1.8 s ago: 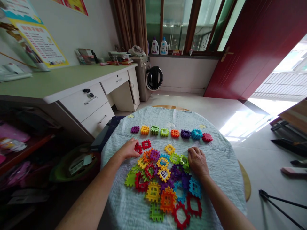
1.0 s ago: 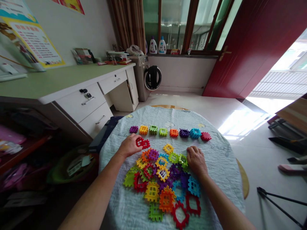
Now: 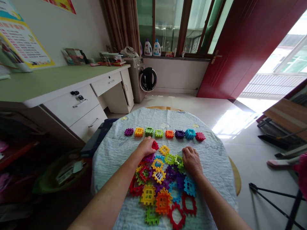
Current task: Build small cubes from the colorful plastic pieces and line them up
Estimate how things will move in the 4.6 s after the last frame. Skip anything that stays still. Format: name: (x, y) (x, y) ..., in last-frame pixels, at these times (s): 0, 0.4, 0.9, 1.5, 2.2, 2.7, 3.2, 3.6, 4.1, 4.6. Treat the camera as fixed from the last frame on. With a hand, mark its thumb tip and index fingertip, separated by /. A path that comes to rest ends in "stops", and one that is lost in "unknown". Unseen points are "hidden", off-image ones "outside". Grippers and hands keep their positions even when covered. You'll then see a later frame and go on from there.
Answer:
red plastic tile: (155, 146) (153, 146) (152, 148) (179, 135) (199, 135) stops
red plastic window tile: (155, 147) (153, 147) (153, 149) (179, 137) (199, 136) (199, 136) (199, 136) hidden hidden hidden
left hand: (155, 151)/(155, 142) (136, 146)/(135, 142) (131, 149)/(133, 147) (130, 149)/(132, 147) (131, 148)/(132, 147) (131, 148)/(132, 147) (134, 149)/(136, 145) stops
right hand: (184, 154)/(182, 152) (173, 149)/(169, 146) (154, 150)/(152, 146) (179, 141)/(176, 134) (203, 139)/(199, 132) (201, 140)/(197, 132) (198, 141)/(196, 131) (187, 152)/(185, 147) (188, 134)/(189, 128) (189, 135)/(188, 128)

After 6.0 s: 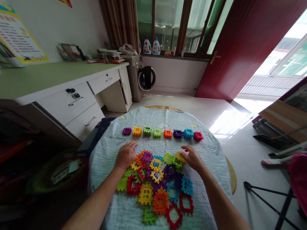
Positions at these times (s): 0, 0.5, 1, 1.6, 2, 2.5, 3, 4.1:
yellow plastic tile: (181, 157) (180, 155) (179, 153) stops
yellow plastic frame tile: (156, 164) (156, 164) (156, 164) (156, 164) (155, 163) (163, 146) (163, 147) (178, 150)
right hand: (181, 153)/(180, 149) (180, 156)/(179, 154) (178, 149)/(178, 148) (174, 150)/(174, 149) (154, 168)/(154, 167) (166, 143)/(164, 146) (161, 149)/(164, 146) (177, 153)/(179, 151)

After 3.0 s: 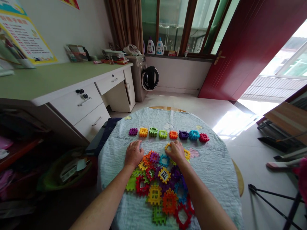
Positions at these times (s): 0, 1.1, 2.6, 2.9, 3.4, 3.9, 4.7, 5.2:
yellow plastic tile: (187, 154) (184, 153) (142, 131) (141, 132) (142, 131) hidden hidden hidden
yellow plastic frame tile: (169, 148) (183, 151) (142, 130) stops
right hand: (167, 150)/(170, 147) (183, 154)/(185, 152) (142, 135)/(144, 128) (142, 135)/(143, 130) (150, 132)/(151, 124) (191, 157)/(189, 155) (186, 162)/(186, 154) (177, 159)/(179, 155)

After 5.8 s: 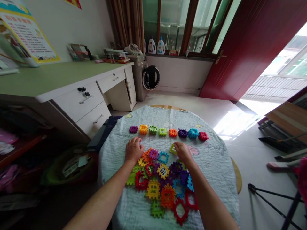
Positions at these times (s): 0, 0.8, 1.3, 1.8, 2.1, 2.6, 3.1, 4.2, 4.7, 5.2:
lime green plastic frame tile: hidden (185, 154) (185, 153) (173, 138) (162, 131) (162, 132) (162, 132) hidden hidden hidden
lime green plastic tile: (174, 149) (187, 150) (185, 152) (173, 137) (162, 130) stops
right hand: (175, 145)/(174, 148) (186, 150)/(189, 145) (183, 156)/(186, 149) (172, 142)/(172, 135) (163, 135)/(163, 128) (162, 135)/(162, 129) (162, 135)/(162, 127) (171, 166)/(172, 152) (166, 171)/(167, 158) (162, 187)/(162, 166)

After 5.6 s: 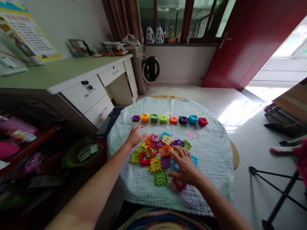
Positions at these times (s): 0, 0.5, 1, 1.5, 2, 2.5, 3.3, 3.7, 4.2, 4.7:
dark purple plastic frame tile: (177, 144) (177, 144) (177, 144) (177, 144) (177, 144) (177, 144) (180, 136) (192, 132) stops
dark purple plastic tile: hidden hidden hidden (186, 152) (187, 151) (188, 150) (190, 148) stops
pile of colorful plastic tiles: (163, 158) (163, 159) (164, 155) (164, 151) (168, 147) stops
left hand: (146, 136)/(144, 129) (160, 188)/(162, 157) (160, 172)/(163, 154) (156, 165)/(151, 147) (153, 155)/(149, 139) (144, 135)/(141, 130) stops
right hand: (169, 174)/(168, 152) (173, 177)/(173, 154) (176, 178)/(175, 156) (162, 167)/(161, 151) (179, 173)/(179, 153) (184, 163)/(189, 148) (182, 140)/(180, 137) (194, 131)/(194, 128) (195, 132)/(195, 130) (188, 149)/(187, 145)

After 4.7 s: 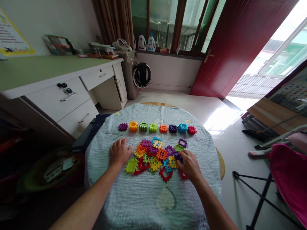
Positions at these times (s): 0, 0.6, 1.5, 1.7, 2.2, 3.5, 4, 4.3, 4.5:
dark purple plastic frame tile: (182, 142) (182, 142) (182, 142) (182, 142) (181, 142) (171, 129) stops
dark purple plastic tile: (178, 157) (183, 146) (182, 141) (182, 141) (181, 141) (171, 128) stops
right hand: (178, 160)/(176, 156) (186, 143)/(184, 142) (182, 145)/(182, 137) (182, 146)/(182, 138) (180, 144)/(182, 138) (174, 134)/(170, 119) stops

